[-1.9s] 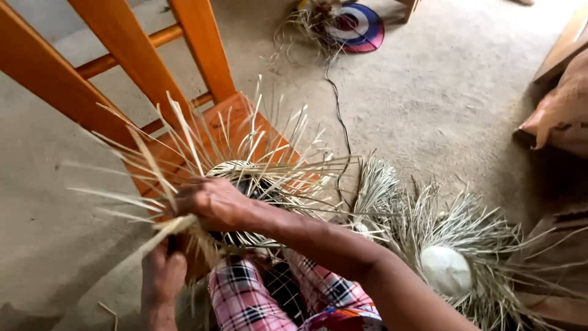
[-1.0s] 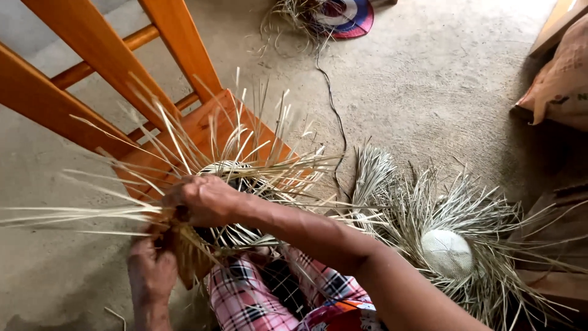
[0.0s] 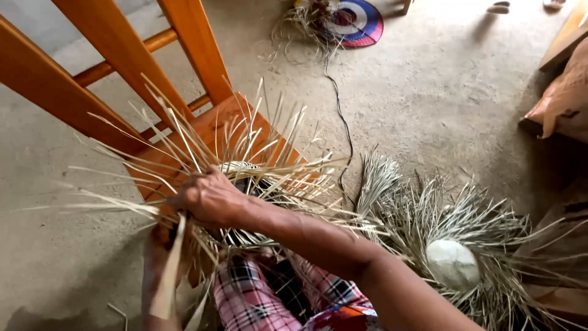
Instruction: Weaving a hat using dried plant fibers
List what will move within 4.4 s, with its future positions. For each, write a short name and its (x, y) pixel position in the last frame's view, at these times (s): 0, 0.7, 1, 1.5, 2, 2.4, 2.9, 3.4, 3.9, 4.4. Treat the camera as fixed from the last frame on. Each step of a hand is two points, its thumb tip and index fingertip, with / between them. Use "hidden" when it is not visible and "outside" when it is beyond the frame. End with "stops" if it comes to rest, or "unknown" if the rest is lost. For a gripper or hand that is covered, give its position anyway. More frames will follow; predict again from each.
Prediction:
partly woven straw hat on a dark form: (243, 204) (235, 206) (220, 211) (220, 209) (226, 206) (224, 212) (231, 202) (235, 200) (234, 197) (225, 198)
left hand: (186, 223)/(187, 217) (187, 211)/(179, 197) (186, 210)/(188, 207) (186, 209)/(193, 221) (189, 214)/(191, 224) (191, 210)/(193, 215) (190, 207)/(185, 222) (194, 207)/(187, 223) (195, 215)/(195, 218) (204, 233)/(197, 236)
right hand: (174, 211)/(177, 209) (181, 204)/(183, 199) (185, 198)/(187, 201) (196, 213)/(195, 207) (225, 194)/(229, 190) (187, 186)/(203, 190) (274, 72)/(277, 82) (238, 188)/(253, 194) (260, 192)/(261, 190) (243, 188)/(254, 197)

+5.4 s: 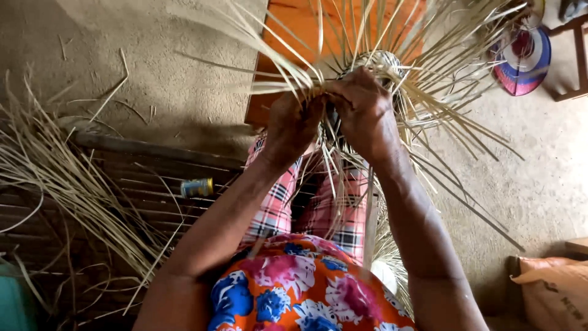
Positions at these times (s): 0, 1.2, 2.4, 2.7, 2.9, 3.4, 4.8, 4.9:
left hand: (320, 98)/(320, 99) (296, 120)/(296, 122) (303, 119)/(304, 112) (303, 117)/(307, 101) (304, 107)/(303, 117) (305, 99)/(307, 105) (305, 89)/(310, 76) (315, 89)/(322, 85)
right hand: (333, 93)/(328, 91) (322, 121)/(308, 123) (304, 85)/(318, 99) (302, 102)/(320, 98) (317, 112)/(316, 108) (311, 93)/(319, 96) (330, 67)/(335, 71) (319, 77)/(333, 76)

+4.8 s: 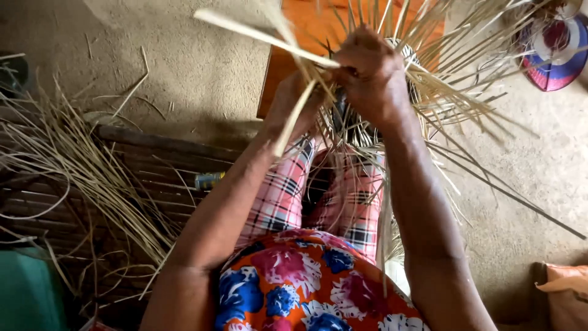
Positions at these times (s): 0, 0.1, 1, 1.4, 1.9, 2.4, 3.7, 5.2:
left hand: (315, 87)/(320, 73) (325, 86)/(332, 82) (327, 86)/(322, 104) (321, 87)/(309, 108) (306, 98)/(303, 82) (338, 86)/(325, 91) (125, 222)/(113, 227) (236, 167)/(242, 163)
right hand: (340, 64)/(345, 68) (329, 74)/(342, 73) (335, 125)/(331, 122) (323, 134)/(329, 136) (325, 131)/(331, 132) (330, 146)/(353, 106) unknown

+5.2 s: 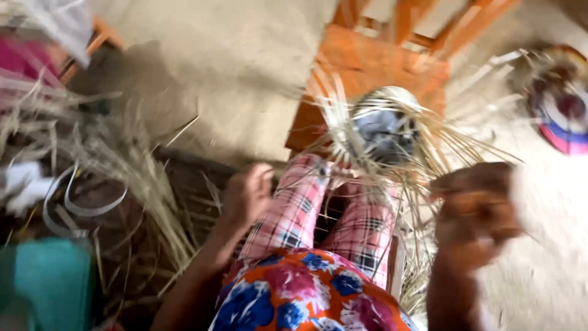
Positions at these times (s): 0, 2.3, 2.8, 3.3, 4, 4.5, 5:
single long dried fiber strand: hidden hidden hidden (327, 130) (342, 149) (382, 129) (418, 111)
right hand: (479, 194)/(465, 206) outside (518, 185)/(518, 170) (366, 179)/(363, 188) (373, 167)/(375, 170) (509, 110)/(505, 113) (360, 129)/(352, 123)

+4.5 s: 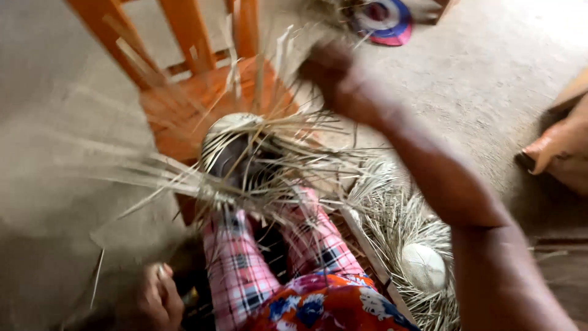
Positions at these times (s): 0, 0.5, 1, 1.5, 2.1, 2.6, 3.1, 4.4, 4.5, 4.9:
partly woven straw hat on a dark form: (241, 161) (219, 161) (223, 163) (224, 162) (227, 161) (223, 162) (218, 166) (222, 163) stops
single long dried fiber strand: (213, 183) (233, 142) (195, 180) (191, 195) hidden hidden hidden hidden hidden hidden
left hand: (162, 268)/(172, 281) (191, 206)/(192, 204) (180, 214)/(183, 210) (165, 276)/(170, 275) (195, 206)/(197, 191) (189, 198)/(195, 200) (179, 204)/(183, 215) (189, 190)/(191, 183) (188, 189)/(186, 180) (186, 185)/(193, 189)
right hand: (310, 76)/(310, 79) (206, 189)/(193, 190) (197, 173)/(198, 171) (197, 174)/(198, 172) (198, 172)/(195, 174) (200, 194)/(194, 192) (171, 185)/(181, 190) (183, 175)/(188, 175) (178, 178)/(178, 177) (190, 179)/(194, 177)

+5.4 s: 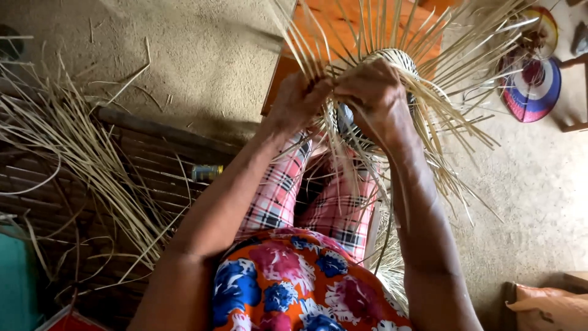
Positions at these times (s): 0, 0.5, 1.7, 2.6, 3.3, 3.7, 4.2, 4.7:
left hand: (328, 81)/(328, 100) (329, 86)/(332, 84) (342, 77)/(339, 104) (340, 78)/(319, 89) (336, 81)/(318, 90) (337, 77)/(329, 99) (313, 100)/(312, 97) (238, 145)/(237, 148)
right hand: (336, 81)/(337, 88) (343, 66)/(343, 74) (348, 97)/(356, 115) (392, 183)/(384, 185) (389, 221)/(384, 223) unknown

